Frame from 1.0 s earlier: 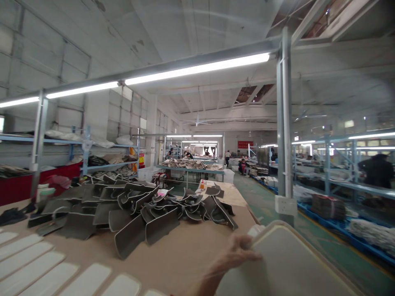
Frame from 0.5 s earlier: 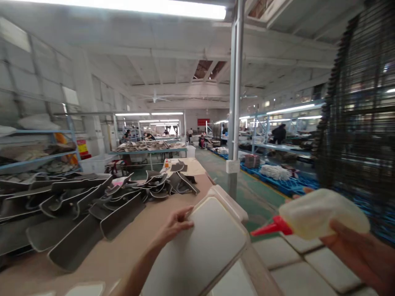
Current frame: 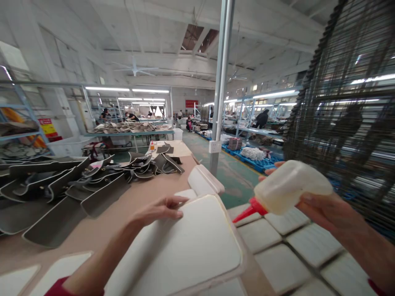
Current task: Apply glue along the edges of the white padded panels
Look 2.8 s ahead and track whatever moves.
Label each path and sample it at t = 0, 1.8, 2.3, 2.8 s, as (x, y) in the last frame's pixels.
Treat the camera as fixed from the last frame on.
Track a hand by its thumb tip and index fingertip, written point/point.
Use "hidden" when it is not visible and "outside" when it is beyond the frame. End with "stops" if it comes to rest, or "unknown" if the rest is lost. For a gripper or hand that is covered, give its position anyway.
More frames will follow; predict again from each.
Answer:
white padded panel: (185, 249) (188, 265) (186, 256) (185, 251)
glue bottle with red nozzle: (287, 189) hidden hidden (336, 230)
left hand: (183, 217)/(194, 204) (196, 223)/(208, 208) (194, 216)/(203, 200) (191, 210)/(198, 194)

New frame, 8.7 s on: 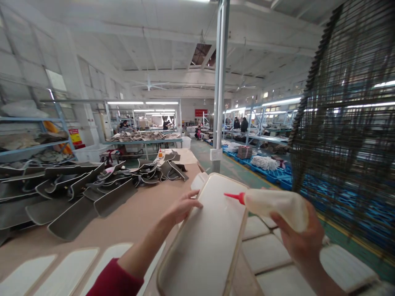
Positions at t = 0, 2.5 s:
white padded panel: (207, 238) (204, 226)
left hand: (202, 208)/(205, 192) (203, 200)/(203, 189)

